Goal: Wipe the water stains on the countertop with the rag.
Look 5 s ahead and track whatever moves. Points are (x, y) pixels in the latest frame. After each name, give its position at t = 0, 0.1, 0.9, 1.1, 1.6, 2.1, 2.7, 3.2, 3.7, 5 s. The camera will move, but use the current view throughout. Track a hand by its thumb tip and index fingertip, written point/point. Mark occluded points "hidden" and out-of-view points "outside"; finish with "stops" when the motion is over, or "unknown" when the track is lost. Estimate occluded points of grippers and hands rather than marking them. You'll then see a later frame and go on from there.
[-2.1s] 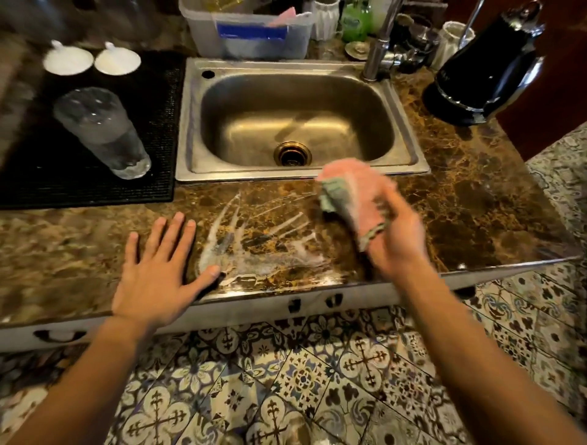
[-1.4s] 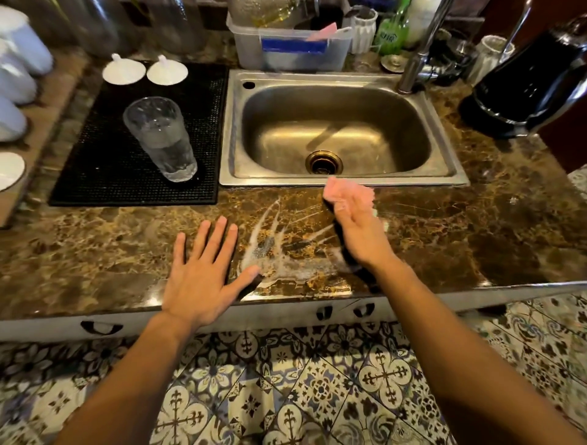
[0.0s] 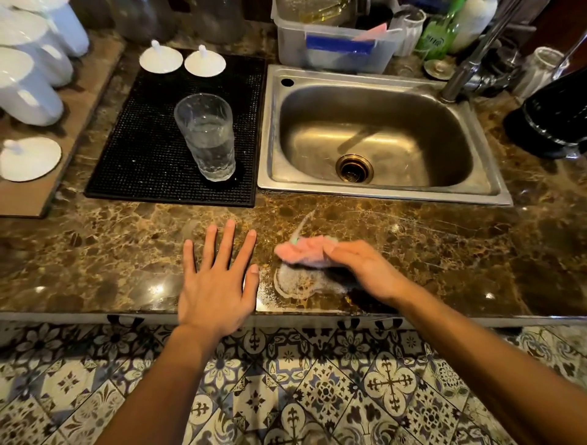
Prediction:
pink and green rag: (307, 251) (308, 274) (367, 258) (321, 261) (501, 280) (520, 286) (537, 267) (476, 294) (406, 275) (281, 204)
left hand: (254, 264)/(248, 230) (253, 264)/(248, 229) (254, 265)/(248, 229) (253, 265)/(248, 230) (251, 267)/(247, 231) (238, 265)/(235, 233) (251, 266)/(246, 231) (253, 265)/(248, 230) (253, 266)/(248, 231) (249, 264)/(229, 228)
right hand: (327, 246)/(313, 269) (328, 260)/(313, 284) (363, 270)/(345, 267) (329, 268)/(308, 255) (544, 269)/(503, 253) (525, 235)/(511, 260) (541, 264)/(529, 255) (458, 290)/(446, 283) (421, 270)/(406, 260) (257, 213)/(262, 186)

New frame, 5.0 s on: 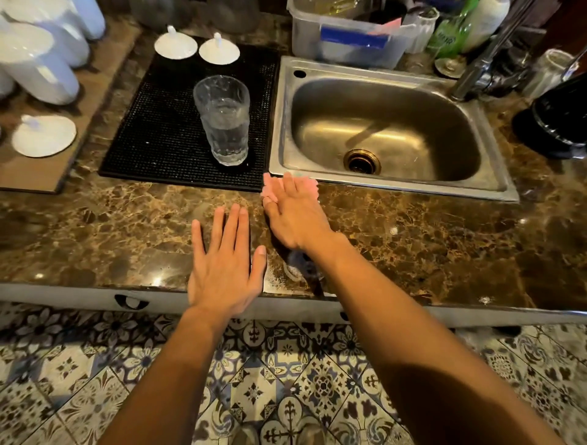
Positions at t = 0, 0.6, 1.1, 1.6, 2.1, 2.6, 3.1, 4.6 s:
pink and green rag: (292, 190) (303, 251) (420, 238) (301, 254) (328, 280) (475, 267) (285, 265) outside
left hand: (259, 247)/(240, 211) (258, 246)/(243, 212) (258, 245)/(247, 213) (231, 244)/(228, 209) (216, 257)/(210, 226) (231, 263)/(216, 228) (219, 255)/(217, 230) outside
right hand: (269, 197)/(274, 172) (305, 252)/(287, 257) (435, 237)/(412, 234) (286, 260)/(280, 241) (357, 262)/(336, 261) (475, 246)/(472, 274) (288, 269)/(289, 277) outside

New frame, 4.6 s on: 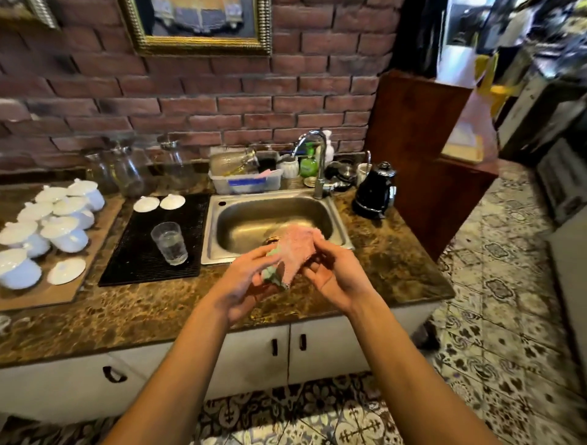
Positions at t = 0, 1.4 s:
pink and green rag: (292, 253) (374, 232)
left hand: (282, 260)/(289, 250) (360, 237)/(367, 226)
right hand: (311, 241)/(297, 239) (391, 231)/(386, 234)

